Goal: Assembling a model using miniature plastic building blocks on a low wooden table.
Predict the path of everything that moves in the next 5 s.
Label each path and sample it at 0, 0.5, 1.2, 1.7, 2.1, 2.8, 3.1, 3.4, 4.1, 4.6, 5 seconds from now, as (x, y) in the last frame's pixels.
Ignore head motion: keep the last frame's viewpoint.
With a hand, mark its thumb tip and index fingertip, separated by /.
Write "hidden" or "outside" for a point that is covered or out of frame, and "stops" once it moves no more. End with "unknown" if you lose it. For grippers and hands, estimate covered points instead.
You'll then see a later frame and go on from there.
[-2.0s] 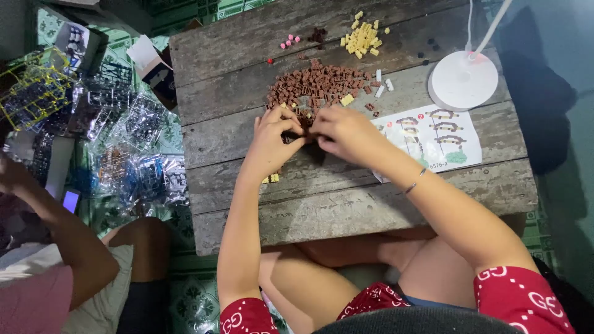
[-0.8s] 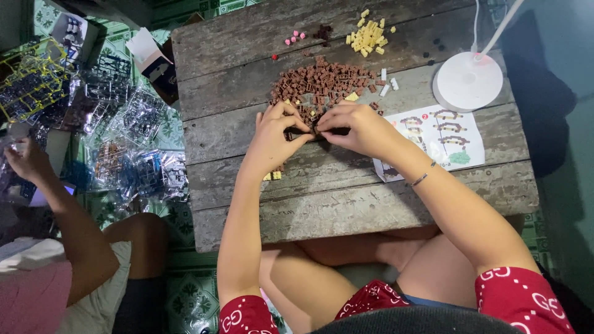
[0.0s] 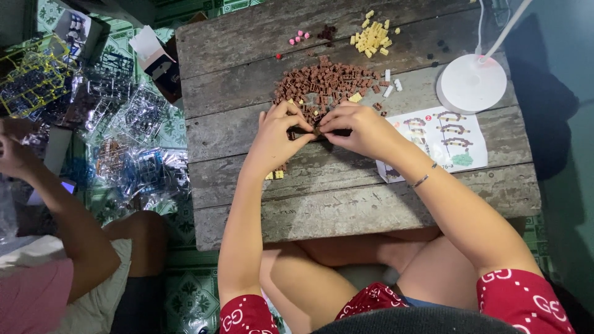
left hand: (310, 134)/(311, 132) (309, 134)/(310, 132) (319, 141)/(309, 143) (319, 141)/(319, 131) (320, 142)/(321, 130) (297, 123)/(297, 113) (313, 126)/(308, 104) (296, 119)/(297, 107) (297, 112)/(298, 96) (321, 142)/(312, 124) (324, 147)/(314, 129)
right hand: (326, 135)/(324, 132) (325, 138)/(322, 135) (395, 55)/(380, 51) (382, 64)/(368, 59) (351, 105)/(347, 99) (346, 104)/(339, 91) (371, 80)/(361, 71) (359, 95)/(342, 83) (350, 99)/(350, 86) (349, 101)/(351, 93) (346, 98)/(350, 93)

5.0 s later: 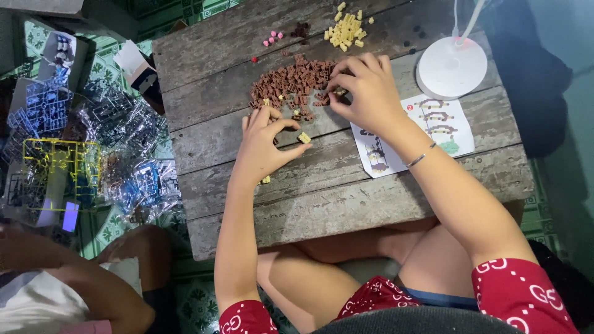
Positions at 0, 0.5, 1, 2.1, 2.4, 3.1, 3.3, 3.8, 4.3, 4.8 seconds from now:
pale yellow square block assembly: (341, 91) (341, 91) (341, 91) (341, 91) (341, 91) (341, 91) (341, 91) (341, 91) (333, 104) (327, 115)
tiny brown brick: hidden (313, 112) (309, 126) (308, 128) (308, 129) (308, 130) hidden hidden hidden hidden
right hand: (327, 96)/(331, 90) (322, 117)/(317, 112) (312, 130)/(309, 125) (316, 130)/(313, 126) (315, 131)/(312, 127) (317, 133)/(314, 128) (319, 137)/(315, 132) (335, 110)/(326, 94) (339, 119)/(333, 113) (333, 123)/(331, 108)

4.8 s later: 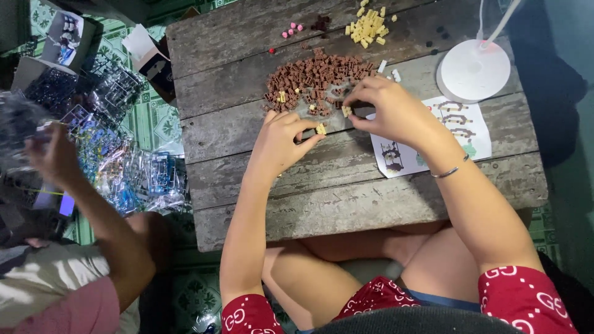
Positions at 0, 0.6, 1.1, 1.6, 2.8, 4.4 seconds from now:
pale yellow square block assembly: (346, 110) (332, 124) (331, 126) (332, 126) (332, 124) (336, 127)
left hand: (320, 135)/(318, 126) (320, 135)/(319, 126) (322, 135)/(320, 126) (322, 134)/(321, 127) (409, 268)/(391, 262) (385, 242)/(395, 233)
right hand: (350, 119)/(348, 104) (335, 132)/(332, 119) (335, 133)/(332, 120) (337, 131)/(333, 121) (331, 133)/(326, 120) unknown

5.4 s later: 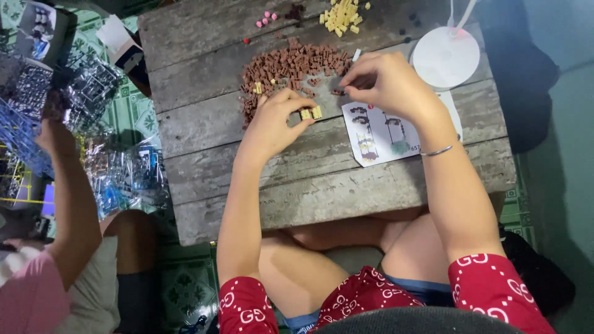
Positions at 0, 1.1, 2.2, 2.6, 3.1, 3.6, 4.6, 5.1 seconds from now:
small brown connecting brick: hidden (350, 58) (325, 103) (319, 104) stops
right hand: (346, 90)/(342, 89) (353, 59)/(350, 56) (331, 105)/(329, 99) (326, 105)/(323, 101) stops

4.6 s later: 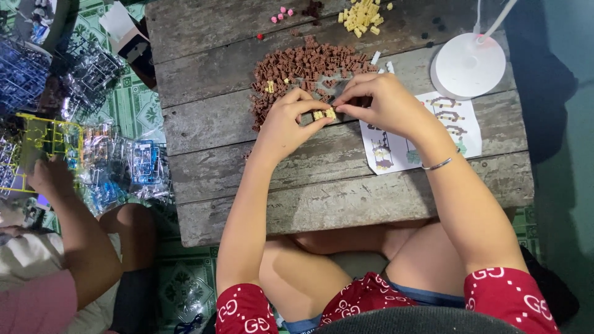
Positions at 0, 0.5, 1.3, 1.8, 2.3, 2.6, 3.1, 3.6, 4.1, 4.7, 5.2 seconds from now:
right hand: (340, 108)/(338, 105) (339, 109)/(337, 106) (339, 112)/(338, 107) (339, 108)/(339, 108) (344, 111)/(343, 103) (342, 109)/(339, 102) (340, 109)/(337, 103) (339, 110)/(336, 103) (339, 111)/(337, 104) (340, 114)/(340, 111) (332, 101)/(333, 93)

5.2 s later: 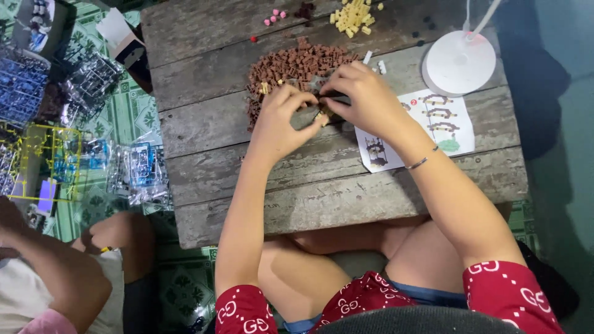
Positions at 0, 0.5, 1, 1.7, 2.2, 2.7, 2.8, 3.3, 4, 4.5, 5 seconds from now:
pale yellow square block assembly: (312, 116) (313, 116) (311, 115) (312, 102) stops
small brown brick: hidden hidden (342, 70) (334, 109) (328, 113) stops
left hand: (320, 117)/(315, 102) (321, 123)/(318, 109) (324, 125)/(325, 110) (314, 115)/(317, 98) (314, 115)/(317, 100) (314, 116)/(317, 100) (314, 115)/(317, 100) (315, 116)/(317, 101) (312, 115)/(314, 102) (318, 119)/(314, 108) (317, 116)/(314, 112)
right hand: (326, 101)/(327, 94) (356, 53)/(353, 38) (349, 73)/(343, 63) (340, 115)/(335, 106) (334, 115)/(331, 109) (334, 116)/(331, 111) (334, 115)/(331, 111) (334, 117)/(331, 112) (334, 118)/(333, 115) (324, 93)/(321, 79) (337, 106)/(344, 105)

